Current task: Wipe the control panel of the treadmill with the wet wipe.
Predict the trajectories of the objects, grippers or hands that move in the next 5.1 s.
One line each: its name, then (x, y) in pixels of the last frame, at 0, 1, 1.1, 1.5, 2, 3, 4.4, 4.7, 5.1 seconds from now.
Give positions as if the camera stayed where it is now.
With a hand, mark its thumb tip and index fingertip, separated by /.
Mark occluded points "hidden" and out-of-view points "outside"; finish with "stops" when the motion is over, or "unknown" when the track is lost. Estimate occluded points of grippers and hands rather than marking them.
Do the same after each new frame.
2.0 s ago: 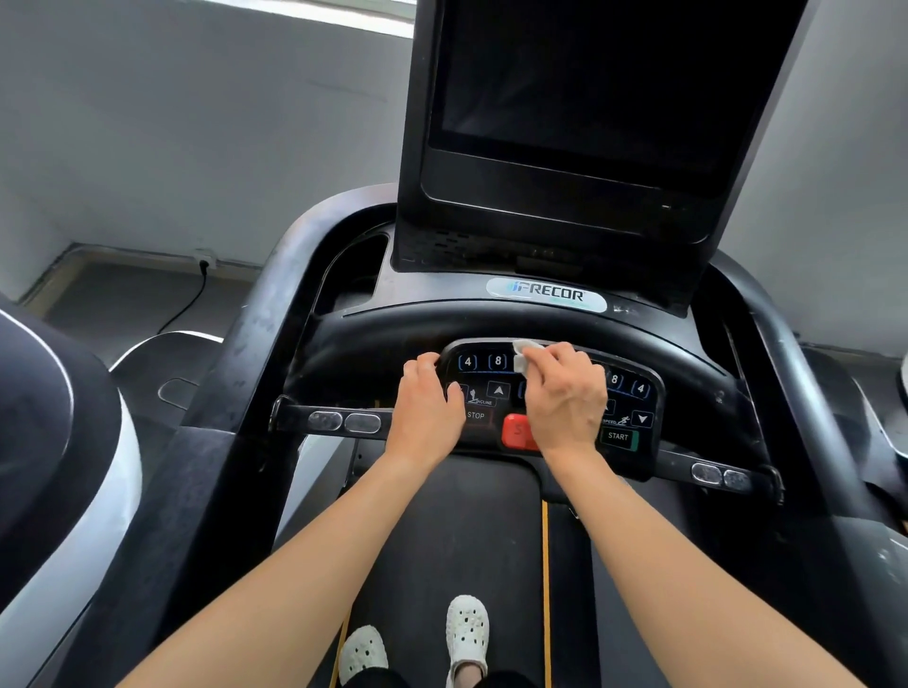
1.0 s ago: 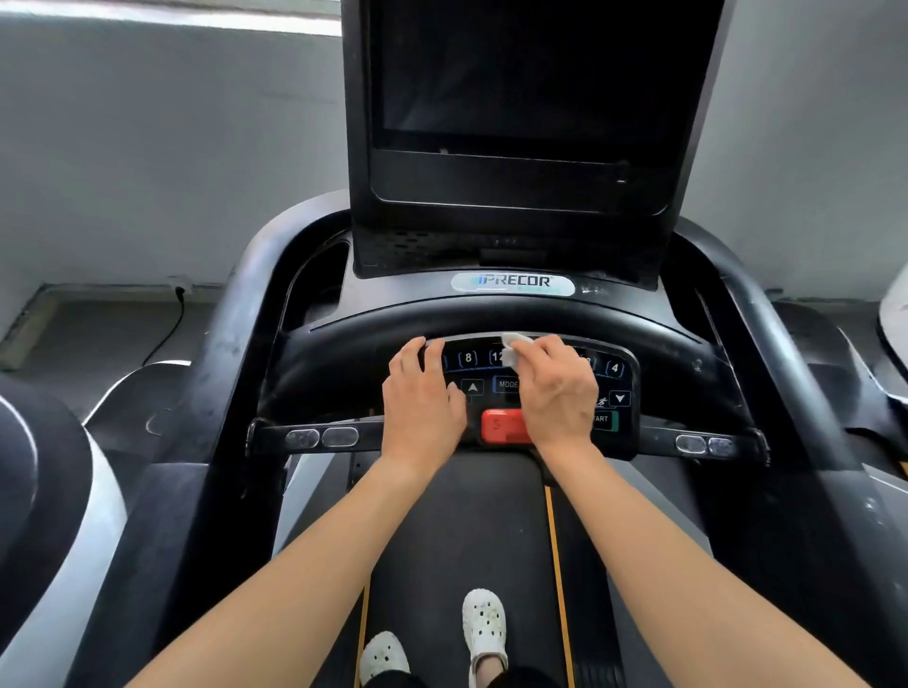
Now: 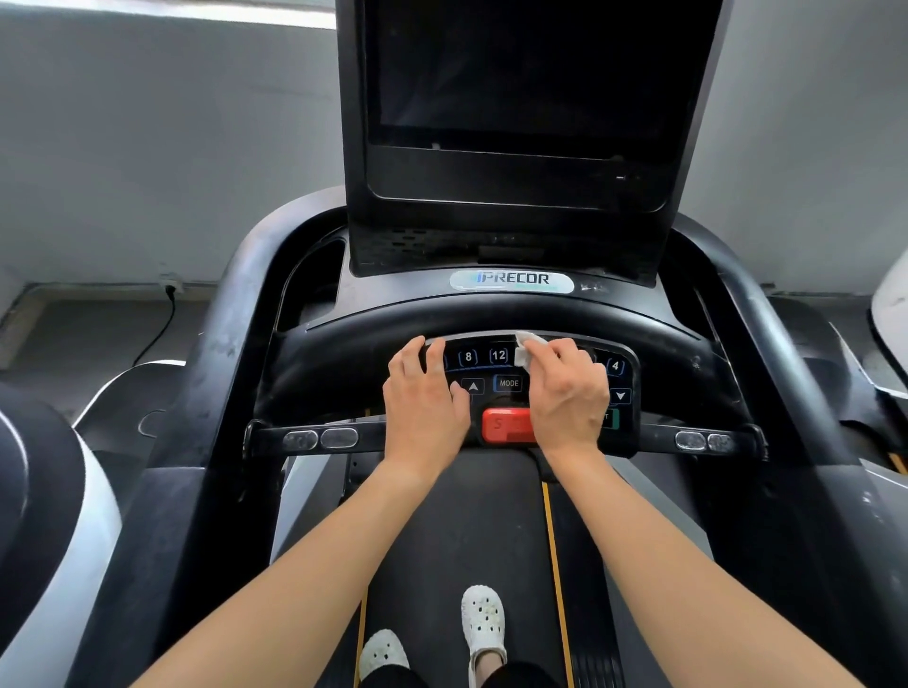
white wet wipe: (524, 346) (502, 337) (513, 330) (499, 332) (486, 335) (497, 334) (537, 333) (539, 330) (526, 332)
left hand: (454, 387)/(436, 346) (452, 388)/(435, 344) (451, 387)/(435, 343) (452, 386)/(435, 343) (453, 387)/(434, 345) (452, 387)/(435, 346) (484, 387)/(475, 339) (481, 387)/(473, 338) (477, 389)/(473, 340)
right hand: (540, 350)/(533, 338) (521, 345)/(516, 337) (531, 332)/(529, 334) (514, 333)/(513, 330) (500, 336)/(500, 332) (512, 329)/(513, 335) (570, 355)/(550, 332) (568, 356)/(550, 338) (552, 346)/(538, 338)

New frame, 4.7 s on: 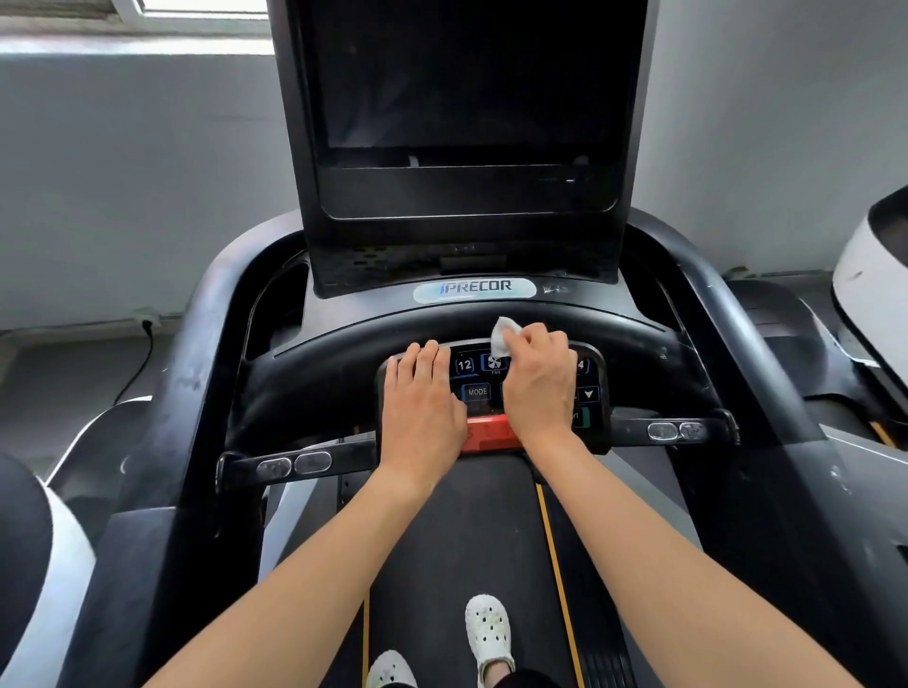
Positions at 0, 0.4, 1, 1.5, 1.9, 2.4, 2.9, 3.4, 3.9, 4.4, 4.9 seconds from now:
white wet wipe: (502, 336) (489, 340) (505, 339) (497, 344) (514, 344) (463, 349) (496, 346) (476, 347) (476, 342) (528, 339) (497, 329)
left hand: (449, 398)/(437, 350) (446, 400)/(437, 352) (441, 399)/(434, 350) (439, 401)/(433, 351) (440, 400)/(434, 350) (440, 404)/(433, 352) (440, 403)/(434, 353) (421, 411)/(402, 360) (415, 400)/(398, 359) (479, 395)/(468, 345) (493, 389)/(483, 343)
right hand: (532, 359)/(513, 343) (515, 351)/(502, 344) (527, 353)/(518, 345) (518, 351)/(511, 353) (532, 356)/(526, 356) (481, 356)/(478, 358) (516, 356)/(511, 359) (495, 353)/(489, 355) (494, 349)/(488, 349) (553, 357)/(540, 345) (525, 346)/(509, 334)

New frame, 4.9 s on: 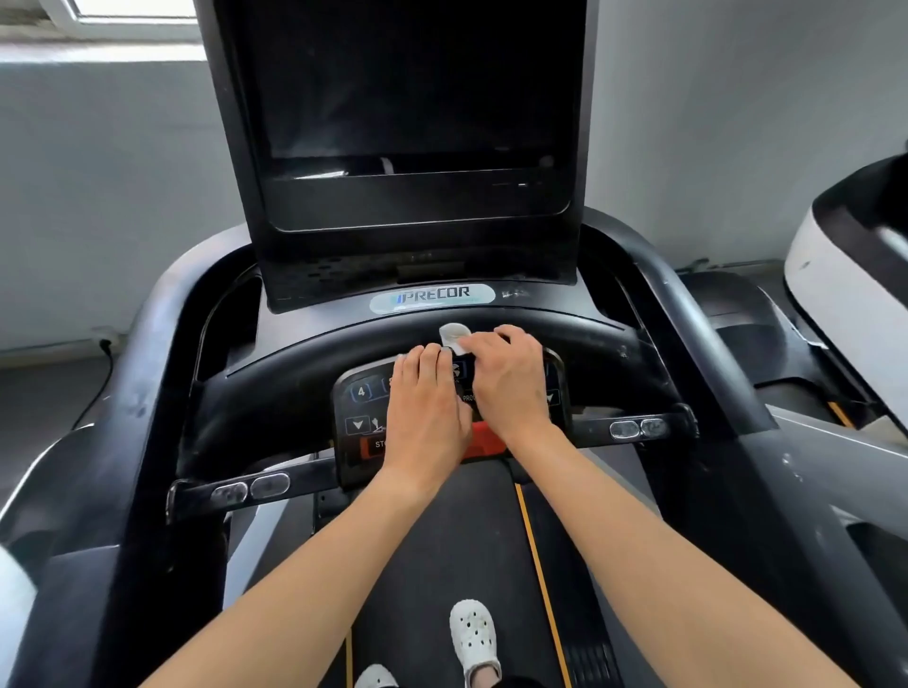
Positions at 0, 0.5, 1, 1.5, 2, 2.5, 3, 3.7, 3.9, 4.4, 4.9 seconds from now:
white wet wipe: (454, 338) (492, 337) (565, 356) (552, 349) (541, 355) (534, 354) (536, 357) (553, 361) (556, 354) (572, 365) (569, 371)
left hand: (452, 399)/(440, 352) (476, 391)/(460, 350) (499, 393)/(479, 346) (501, 398)/(482, 349) (496, 395)/(482, 347) (495, 395)/(483, 348) (493, 393)/(483, 348) (496, 393)/(483, 349) (500, 394)/(483, 348) (513, 407)/(505, 360) (511, 407)/(505, 359)
right hand: (482, 353)/(466, 341) (525, 355)/(507, 340) (577, 376)/(566, 383) (565, 373)/(556, 368) (564, 385)/(544, 361) (557, 376)/(536, 360) (554, 376)/(540, 373) (572, 373)/(560, 374) (566, 369)/(555, 368) (570, 377)/(574, 391) (570, 381)/(570, 384)

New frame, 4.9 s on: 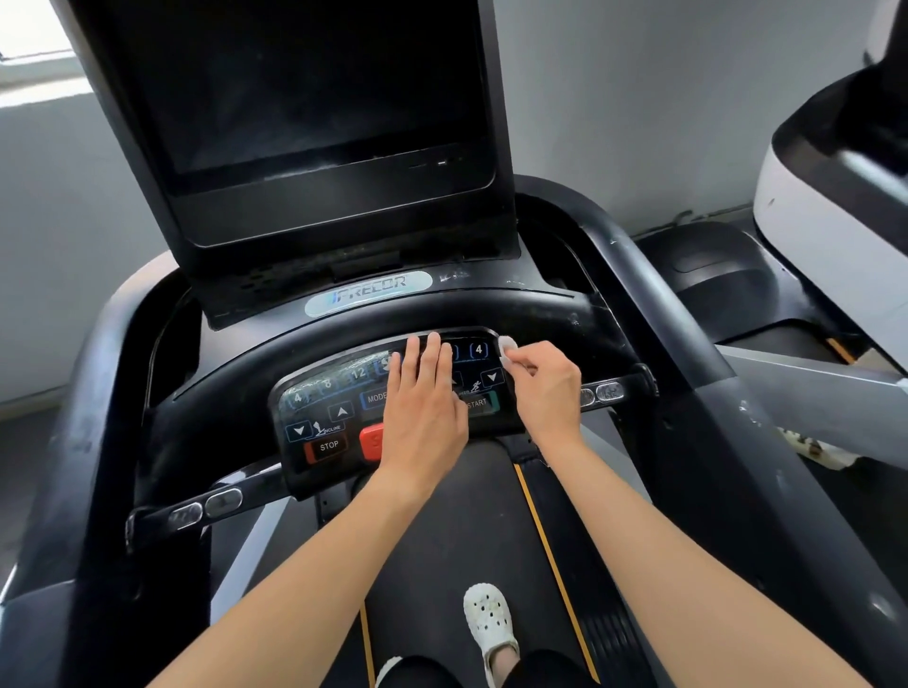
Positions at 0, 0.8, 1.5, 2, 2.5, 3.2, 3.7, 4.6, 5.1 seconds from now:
white wet wipe: (506, 348) (505, 364) (511, 368) (515, 380) (454, 402) (445, 401) (396, 407) (378, 409) (372, 412)
left hand: (450, 392)/(439, 344) (448, 396)/(440, 346) (449, 398)/(441, 347) (449, 424)/(437, 376) (414, 449)/(392, 403) (408, 465)/(391, 422) (387, 477)/(363, 435) (357, 493)/(335, 443) (358, 496)/(336, 445)
right hand: (509, 357)/(510, 360) (517, 385)/(506, 373) (517, 381)/(509, 379) (520, 396)/(513, 393) (468, 421)/(456, 415) (461, 412)/(443, 411) (415, 417)/(397, 426) (394, 421)/(382, 429) (388, 421)/(378, 430)

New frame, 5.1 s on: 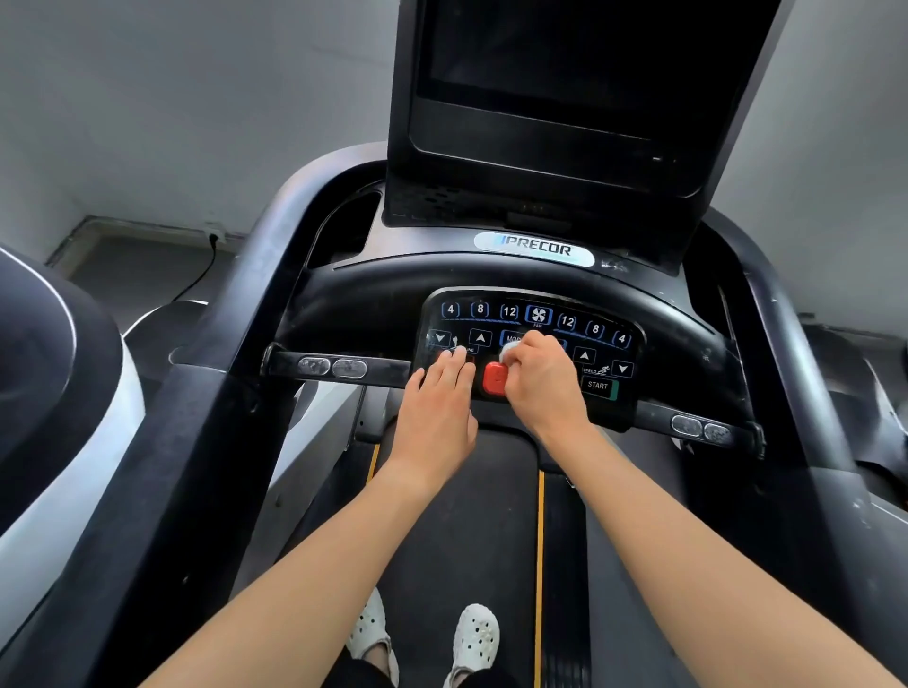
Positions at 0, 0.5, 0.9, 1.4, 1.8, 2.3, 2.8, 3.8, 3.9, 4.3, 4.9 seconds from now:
white wet wipe: (509, 350) (577, 371) (579, 382) (629, 379) (627, 392) (618, 364) (552, 329) (520, 296) (536, 300) (483, 289) (435, 286)
left hand: (466, 416)/(464, 365) (511, 418)/(515, 367) (520, 421)/(523, 369) (549, 427)/(562, 380) (546, 424)/(561, 383) (548, 409)/(561, 385) (498, 373)/(500, 331) (494, 368)/(503, 326) (490, 362)/(495, 320) (458, 355)/(447, 299) (395, 350)/(380, 308)
right hand: (521, 363)/(506, 367) (589, 389)/(568, 381) (584, 389)/(574, 380) (640, 393)/(629, 386) (636, 405)/(625, 401) (633, 374)/(621, 371) (564, 336)/(547, 327) (533, 316)/(522, 313) (547, 315)/(535, 308) (493, 305)/(490, 310) (446, 294)/(441, 294)

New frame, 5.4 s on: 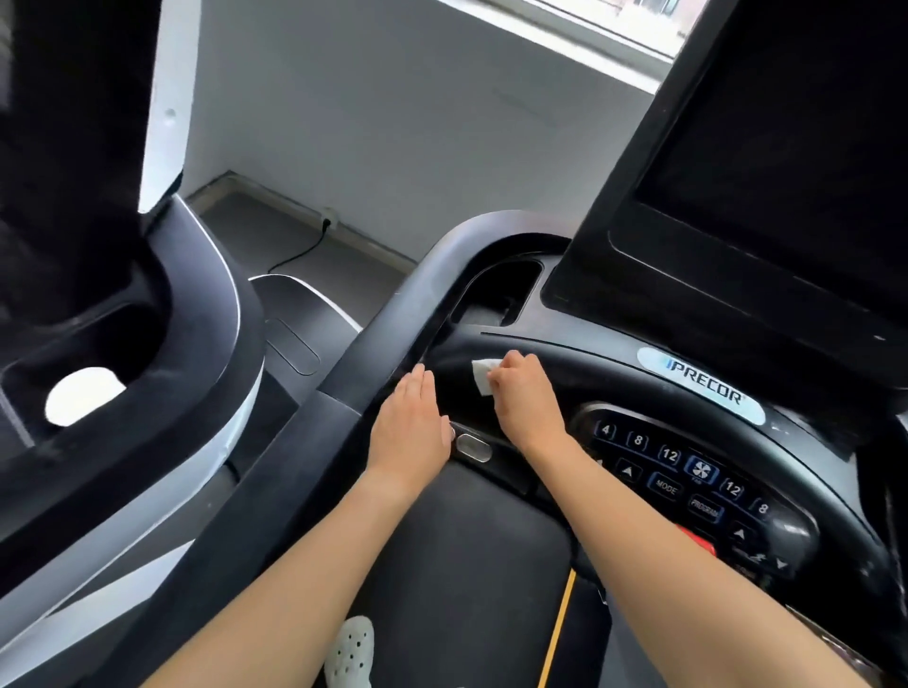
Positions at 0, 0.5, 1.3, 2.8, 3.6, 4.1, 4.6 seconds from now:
white wet wipe: (485, 374) (485, 349) (460, 344) (571, 361) (558, 346) (592, 355) (592, 367)
left hand: (445, 413)/(423, 366) (446, 412)/(434, 380) (452, 409)/(437, 363) (508, 408)/(506, 352) (513, 397)/(509, 354) (528, 394)/(526, 350) (555, 389)/(560, 354)
right hand: (505, 386)/(500, 387) (501, 367)/(497, 370) (490, 362)/(474, 360) (583, 374)/(572, 374) (569, 350)/(559, 352) (606, 365)/(598, 370) (607, 380)/(598, 384)

